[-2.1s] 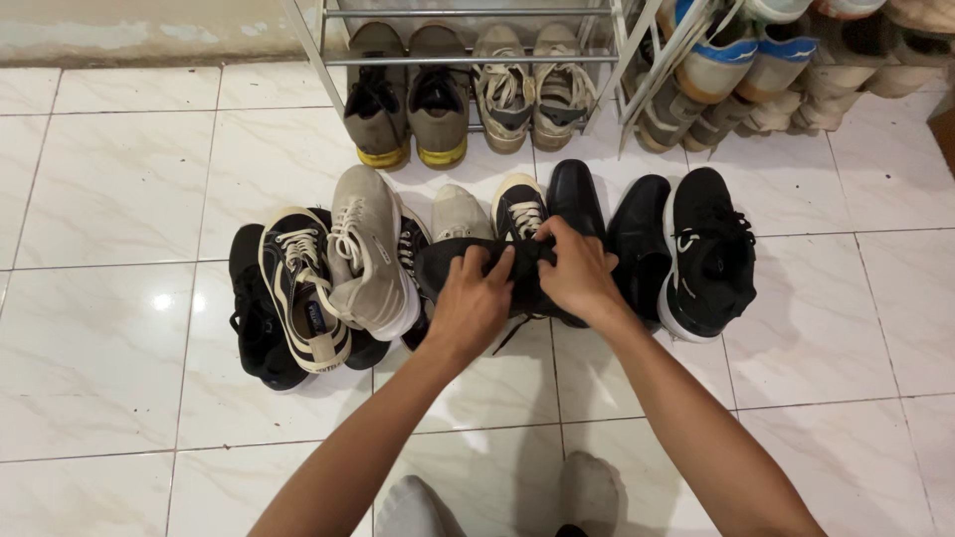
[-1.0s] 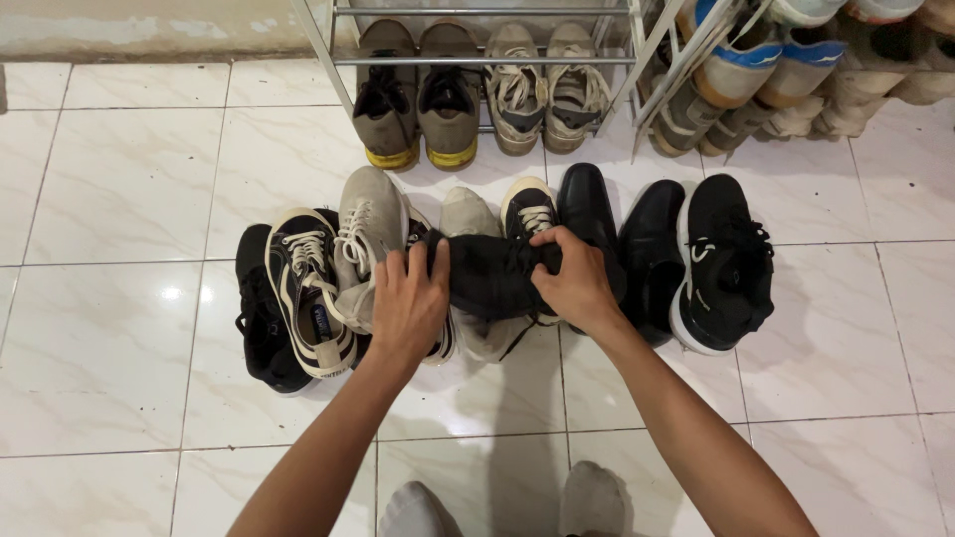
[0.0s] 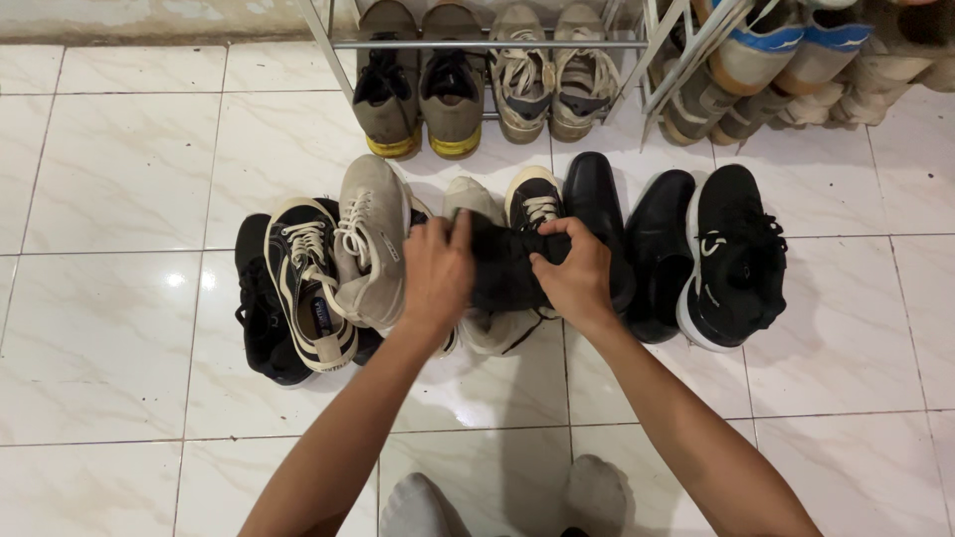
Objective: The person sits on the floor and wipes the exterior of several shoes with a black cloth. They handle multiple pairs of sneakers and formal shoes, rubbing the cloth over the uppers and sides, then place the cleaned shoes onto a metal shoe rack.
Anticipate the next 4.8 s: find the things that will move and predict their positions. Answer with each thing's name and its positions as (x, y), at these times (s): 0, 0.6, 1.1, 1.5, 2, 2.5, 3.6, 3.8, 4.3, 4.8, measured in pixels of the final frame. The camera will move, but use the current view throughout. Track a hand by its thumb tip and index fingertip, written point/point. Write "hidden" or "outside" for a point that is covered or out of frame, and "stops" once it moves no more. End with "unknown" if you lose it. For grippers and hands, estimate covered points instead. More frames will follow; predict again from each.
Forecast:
all-black lace-up sneaker: (515, 268) (522, 261) (523, 257) (526, 266) (527, 262) (516, 260) (530, 255) (522, 262) (525, 250) (531, 262)
black wiping cloth: (472, 228) (439, 226) (528, 270) (459, 242) (515, 274) (439, 222) (518, 219) (477, 227) (517, 213) (477, 219)
left hand: (461, 250)/(464, 207) (450, 259)/(446, 222) (541, 293)/(536, 255) (439, 274)/(457, 231) (504, 299)/(525, 264) (443, 252)/(447, 219) (516, 256)/(529, 215) (468, 246)/(473, 214) (510, 232)/(517, 210) (464, 229)/(468, 218)
right hand: (533, 254)/(545, 233) (551, 273)/(558, 227) (564, 270)/(558, 219) (565, 275)/(560, 224) (556, 273)/(556, 225) (537, 271)/(551, 226) (540, 250)/(549, 225) (542, 256)/(548, 241) (540, 247)/(547, 226) (567, 221)/(565, 208)

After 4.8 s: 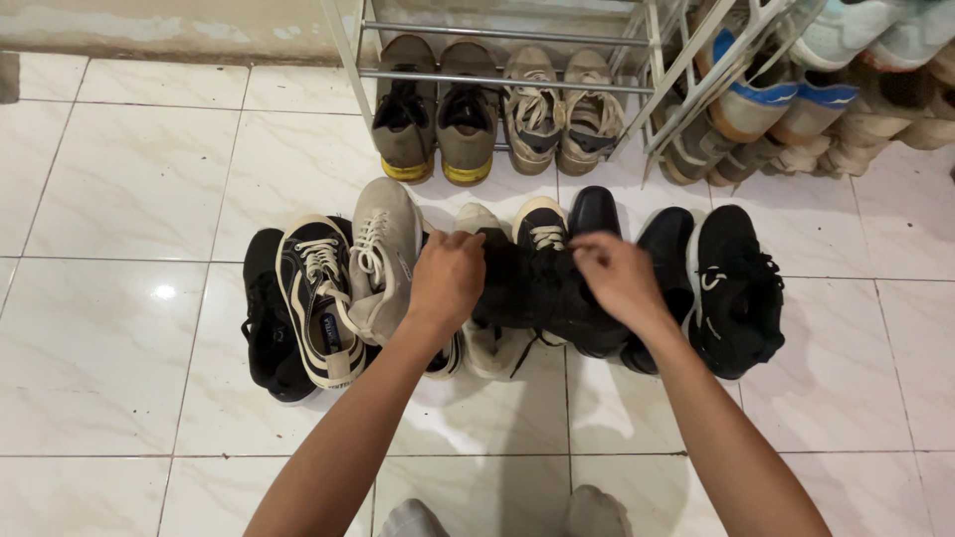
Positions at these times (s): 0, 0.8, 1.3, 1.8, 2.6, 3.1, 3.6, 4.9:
all-black lace-up sneaker: (543, 291) (543, 261) (510, 138) (437, 60) (395, 21) (382, 18) (399, 30) (399, 30)
black wiping cloth: (489, 246) (498, 277) (441, 199) (366, 74) (347, 28) (298, 62) (179, 247) (320, 242)
black sneaker with cream stripe and laces: (319, 298) (319, 298) (319, 298) (319, 298) (319, 298) (319, 298) (342, 302) (383, 230)
beige sneaker with white sole: (384, 260) (384, 260) (384, 260) (384, 260) (384, 260) (384, 260) (384, 260) (417, 202)
left hand: (477, 256)/(480, 245) (515, 288)/(490, 252) (501, 250)/(421, 160) (418, 112)/(336, 29) (377, 59)/outside (340, 78)/(275, 24) (210, 257)/(155, 225) (340, 264)/(301, 228)
right hand: (576, 252)/(574, 240) (605, 277)/(597, 279) (547, 173)/(540, 169) (421, 115)/(444, 70) (391, 58)/(409, 27) (376, 99)/(407, 78) (233, 269)/(227, 251) (421, 226)/(441, 223)

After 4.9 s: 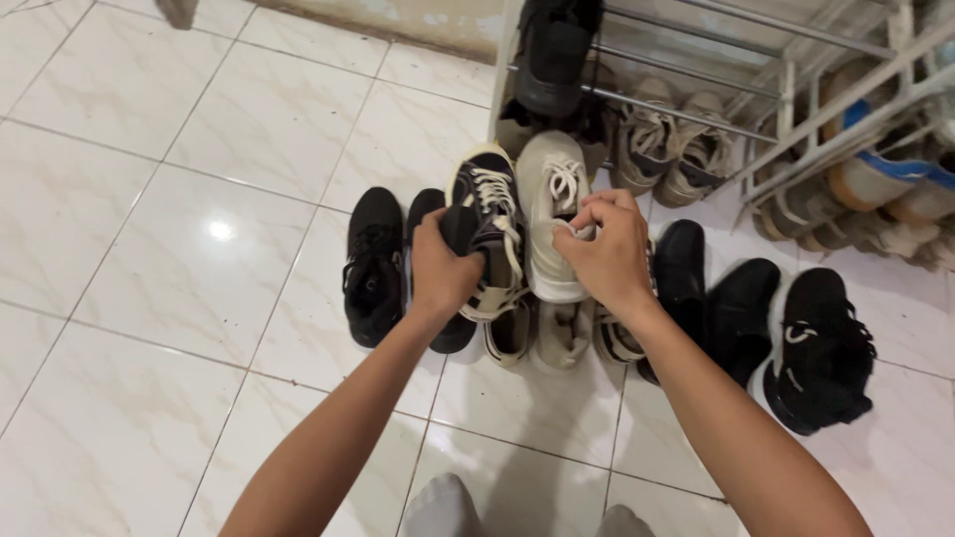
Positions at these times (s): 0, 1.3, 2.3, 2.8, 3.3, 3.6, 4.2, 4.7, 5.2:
black wiping cloth: (458, 230) (427, 247) (534, 184) (648, 238) (815, 304) (723, 263) (726, 227) (899, 356) (915, 315)
all-black lace-up sneaker: (427, 246) (445, 264) (590, 225) (700, 291) (700, 280) (729, 300) (737, 299) (763, 313) (831, 295)
black sneaker with cream stripe and laces: (491, 231) (509, 257) (528, 277) stops
beige sneaker with white sole: (554, 213) (755, 265) stops
left hand: (471, 253)/(445, 213) (439, 276)/(420, 244) (567, 207)/(547, 184) (672, 251)/(627, 205) (791, 333)/(841, 297) (707, 287)/(746, 264) (714, 256)/(738, 214) (870, 377)/(926, 349) (886, 360)/(947, 330)
right hand: (560, 236)/(579, 237) (464, 285)/(469, 273) (642, 241)/(621, 252) (735, 338)/(753, 291) (766, 340)/(799, 303) (764, 340)/(792, 296) (787, 339)/(820, 302) (837, 383)/(886, 351) (889, 386)/(946, 361)

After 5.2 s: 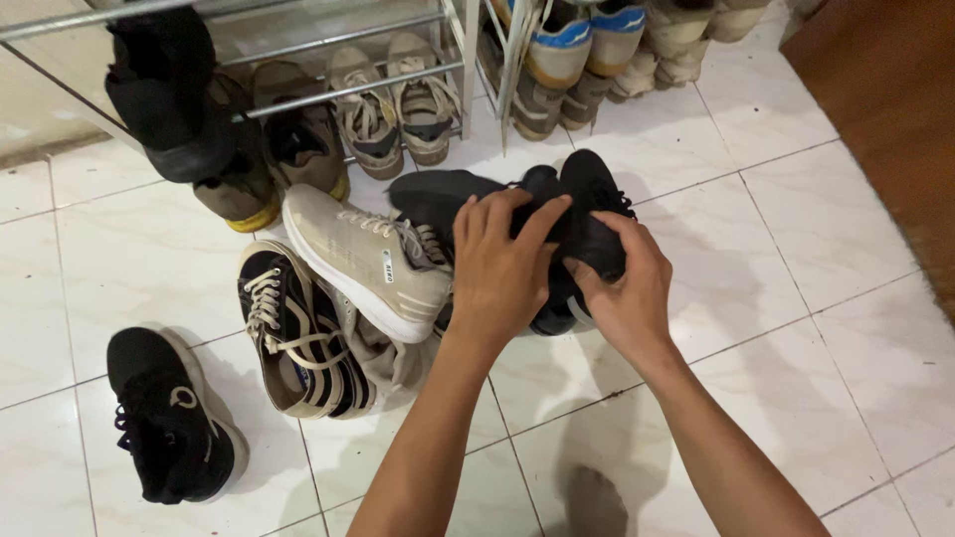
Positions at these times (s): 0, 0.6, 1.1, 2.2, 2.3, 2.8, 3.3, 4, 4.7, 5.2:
black wiping cloth: (539, 197) (479, 222) (522, 260) (512, 263) (513, 260) (514, 241) (488, 246) (510, 247) (438, 263) (525, 247)
all-black lace-up sneaker: (485, 212) (491, 250) (471, 242) (462, 247) (473, 243) (449, 289) (437, 283) (445, 286) (444, 267) (457, 278)
left hand: (547, 246)/(560, 200) (479, 248)/(490, 210) (535, 291)/(538, 250) (493, 303)/(439, 277) (475, 296)/(438, 268) (411, 274)/(415, 242) (410, 306)/(391, 265) (422, 306)/(400, 279) (431, 317)/(404, 270) (453, 321)/(417, 279)
right hand: (573, 259)/(594, 215) (522, 282)/(539, 245) (531, 296)/(546, 257) (513, 282)/(521, 259) (509, 277)/(525, 257) (512, 266)/(536, 220) (460, 267)/(469, 227) (487, 266)/(483, 241) (431, 306)/(418, 271) (520, 257)/(518, 236)

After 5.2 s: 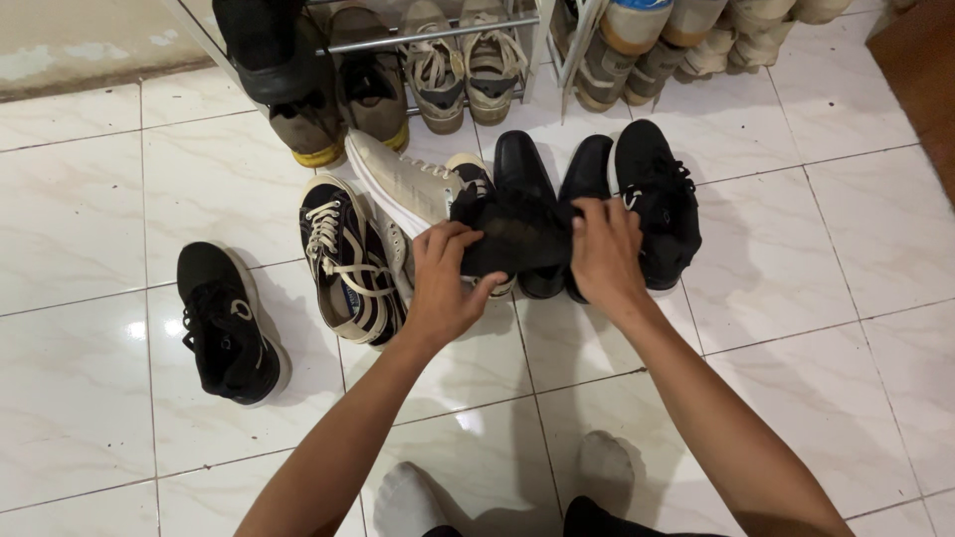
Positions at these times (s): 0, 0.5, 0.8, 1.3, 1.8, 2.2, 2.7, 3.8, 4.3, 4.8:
black wiping cloth: (582, 216) (531, 210) (577, 202) (515, 220) (535, 214) (547, 214) (544, 217) (582, 210) (561, 211) (528, 222)
all-black lace-up sneaker: (515, 236) (492, 209) (502, 215) (486, 213) (492, 219) (494, 224) (514, 222) (524, 237) (514, 233) (503, 236)
left hand: (505, 277)/(477, 232) (482, 259)/(454, 217) (480, 263)/(458, 216) (488, 260)/(458, 203) (494, 267)/(468, 212) (486, 275)/(459, 218) (515, 226)/(484, 208) (488, 242)/(479, 225) (485, 230)/(473, 217) (487, 232)/(478, 220)
right hand: (577, 225)/(576, 205) (513, 239)/(512, 208) (575, 207)/(580, 184) (505, 244)/(504, 214) (526, 223)/(526, 198) (541, 227)/(544, 204) (535, 231)/(541, 206) (572, 220)/(581, 199) (544, 234)/(553, 206) (515, 243)/(526, 216)

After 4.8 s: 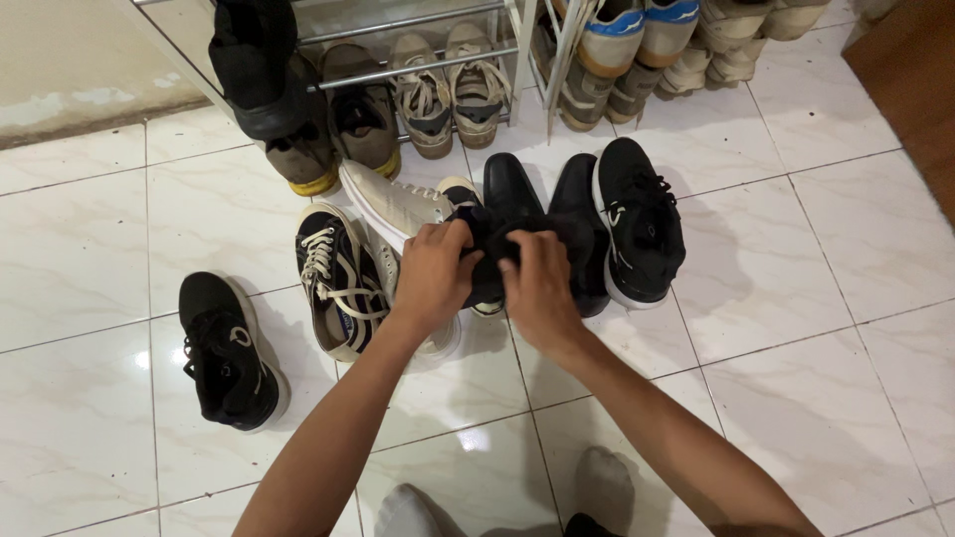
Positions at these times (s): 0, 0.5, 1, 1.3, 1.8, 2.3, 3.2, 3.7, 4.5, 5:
black wiping cloth: (516, 243) (562, 236) (522, 245) (554, 245) (549, 244) (553, 245) (510, 229) (514, 236) stops
all-black lace-up sneaker: (492, 258) (506, 259) (495, 262) (506, 265) (516, 272) (511, 273) (468, 257) stops
left hand: (476, 255)/(466, 244) (476, 255)/(465, 244) (477, 252)/(470, 237) (475, 260)/(470, 250) (503, 244)/(485, 240) (495, 232)/(485, 236) (441, 208)/(430, 210) (455, 252)/(427, 207) (449, 231)/(429, 229) (455, 226)/(436, 218)
right hand: (505, 265)/(514, 238) (555, 245)/(564, 222) (510, 267)/(522, 240) (546, 262)/(549, 239) (539, 253)/(548, 232) (544, 255)/(557, 237) (504, 243)/(519, 221) (504, 253)/(512, 219) (500, 250)/(511, 219) (497, 256)/(505, 232)

